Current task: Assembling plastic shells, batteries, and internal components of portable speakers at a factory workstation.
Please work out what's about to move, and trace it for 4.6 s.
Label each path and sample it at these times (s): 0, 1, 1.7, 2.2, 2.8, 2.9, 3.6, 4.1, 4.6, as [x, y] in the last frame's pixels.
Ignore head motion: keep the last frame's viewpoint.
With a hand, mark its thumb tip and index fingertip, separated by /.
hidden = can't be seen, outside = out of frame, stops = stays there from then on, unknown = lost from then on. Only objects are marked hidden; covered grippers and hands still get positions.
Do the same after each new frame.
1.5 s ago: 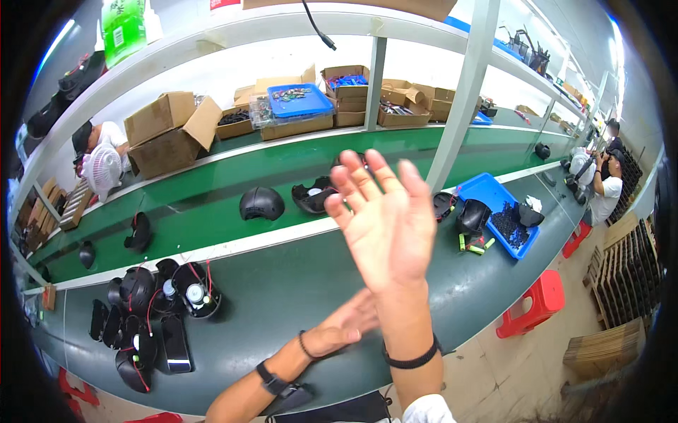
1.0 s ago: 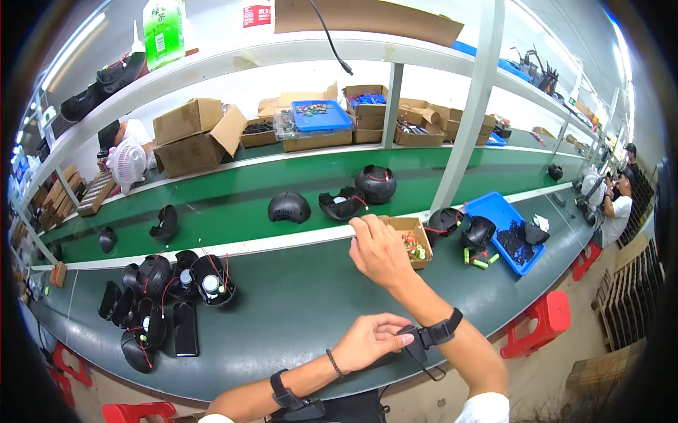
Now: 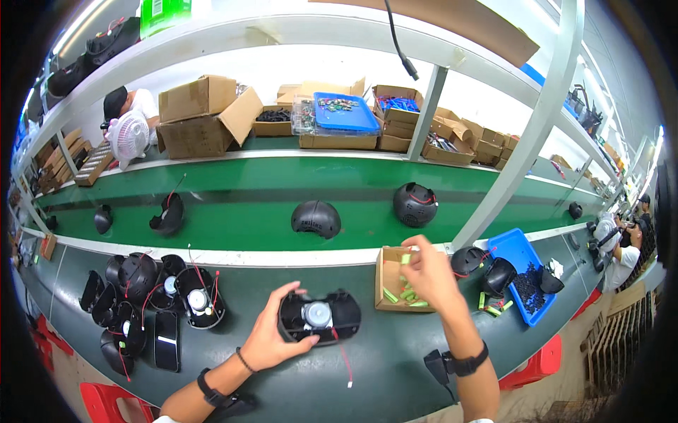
black shell half with speaker driver: [320, 316] [267, 345] [266, 363] [274, 366] [279, 358] [280, 354] [281, 347] [276, 347] [280, 354]
green battery with red lead: [406, 259] [310, 360] [289, 354] [286, 356] [294, 350] [297, 348] [301, 347] [301, 344] [303, 341]
left hand: [317, 342]/[296, 283] [318, 371]/[310, 320] [273, 351]/[283, 340] [273, 360]/[269, 356] [293, 366]/[295, 363] [295, 365]/[297, 362] [292, 353]/[291, 349] [297, 367]/[298, 354] [292, 378]/[301, 357]
right hand: [404, 269]/[408, 249] [318, 367]/[315, 359] [306, 371]/[309, 329] [304, 372]/[307, 338] [304, 365]/[311, 325] [305, 364]/[314, 324] [309, 366]/[318, 325] [308, 363]/[319, 321] [308, 354]/[321, 318]

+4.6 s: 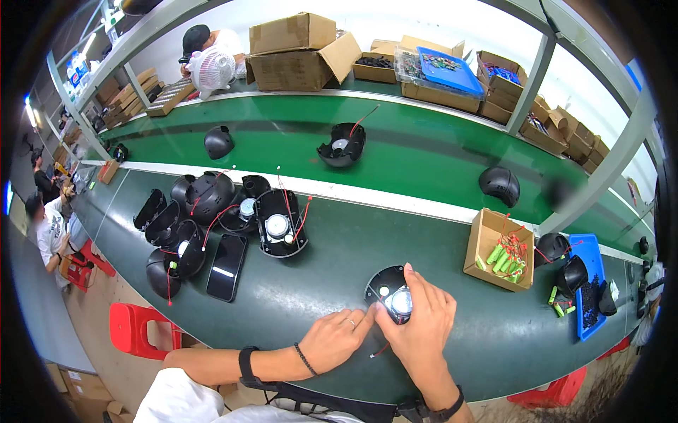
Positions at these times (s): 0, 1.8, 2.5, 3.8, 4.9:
black shell half with speaker driver: [391, 294] [389, 273] [387, 256] [377, 282] [377, 279]
black domed shell cover: [499, 185] [499, 185] [499, 185] [418, 267] [412, 266]
green battery with red lead: [383, 291] [404, 270] [358, 236] hidden hidden
left hand: [356, 330]/[375, 308] [402, 284]/[392, 233] [366, 251]/[359, 228] [386, 281]/[402, 255] [380, 261]/[404, 267]
right hand: [384, 306]/[410, 268] [420, 300]/[424, 292] [377, 307]/[382, 305] [383, 339]/[422, 260] [378, 345]/[417, 266]

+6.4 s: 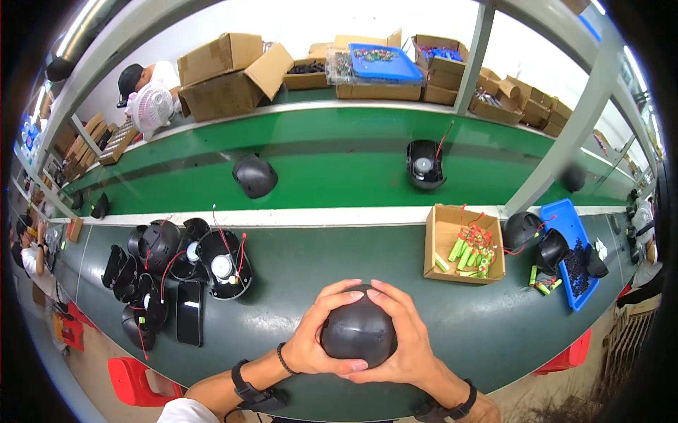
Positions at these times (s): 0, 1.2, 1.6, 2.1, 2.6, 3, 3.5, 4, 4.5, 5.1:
black shell half with speaker driver: [344, 329] [336, 187] stops
black domed shell cover: [374, 331] [365, 184] stops
black shell half with speaker driver: [425, 165] [349, 286] [357, 322] [360, 321] [347, 323] [353, 320] [350, 327] [347, 327] [335, 330] [340, 329]
green battery with red lead: hidden hidden hidden hidden [372, 311] [357, 335] [350, 341] [344, 332] [326, 326] [332, 326]
left hand: [363, 368]/[360, 294] [350, 316]/[321, 250] [353, 346]/[347, 285] [363, 345]/[361, 282] [352, 342]/[345, 280] [353, 348]/[348, 284] [349, 351]/[350, 288] [347, 345]/[354, 284] [324, 338]/[314, 319] [322, 340]/[320, 333]
right hand: [346, 367]/[372, 292] [395, 264]/[395, 249] [445, 251]/[446, 247] [457, 242]/[458, 237] [377, 315]/[375, 288] [359, 339]/[362, 326] [357, 350]/[357, 344] [355, 343]/[347, 319] [348, 346]/[337, 297] [350, 347]/[344, 296]

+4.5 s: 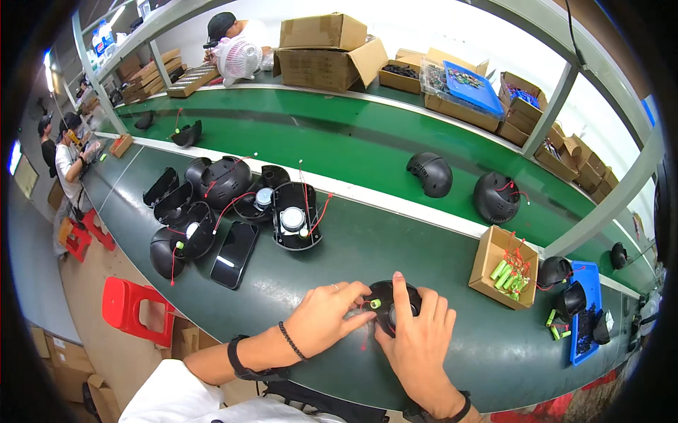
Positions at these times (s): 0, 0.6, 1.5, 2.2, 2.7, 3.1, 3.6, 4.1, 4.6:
black shell half with speaker driver: [391, 306] [393, 307] [406, 297] [410, 277] [422, 274] [424, 264] [388, 261] [363, 288] [360, 297]
black domed shell cover: [431, 173] [431, 173] [431, 173] [431, 173] [431, 173] [431, 173] [431, 173] [488, 172] [406, 292]
green battery with red lead: [375, 304] [378, 306] [400, 293] [411, 269] [418, 275] [418, 259] [370, 233] [385, 269] [384, 280]
left hand: [371, 314]/[366, 293] [367, 316]/[367, 309] [370, 324]/[382, 309] [406, 284]/[405, 234] [411, 289]/[411, 235] [420, 271]/[402, 227] [359, 236]/[374, 239] [383, 278]/[381, 255] [375, 285]/[394, 261]
right hand: [384, 330]/[397, 278] [385, 331]/[403, 279] [395, 309]/[427, 267] [419, 301]/[435, 273] [439, 295]/[444, 273] [429, 294]/[434, 288] [404, 312]/[398, 301] [474, 187]/[502, 175] [387, 340]/[411, 279]

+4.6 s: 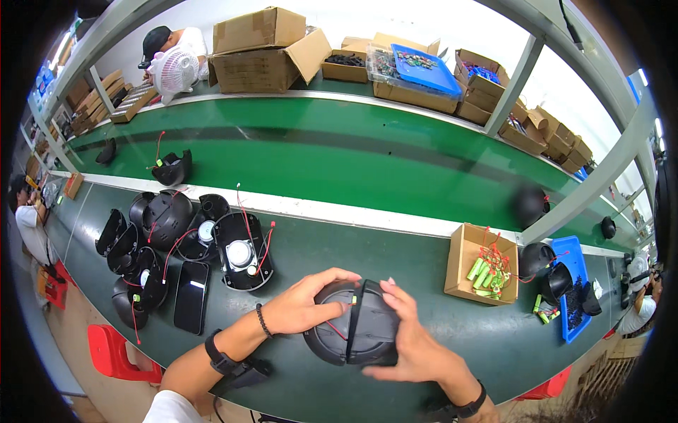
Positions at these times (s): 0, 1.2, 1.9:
black shell half with speaker driver: [329, 323] [337, 332] [338, 307]
black domed shell cover: [376, 324] [369, 280] [385, 354]
left hand: [344, 308]/[360, 278] [348, 298]/[372, 289] [323, 263]/[356, 263]
right hand: [368, 362]/[381, 301] [346, 376]/[383, 299] [350, 365]/[405, 291]

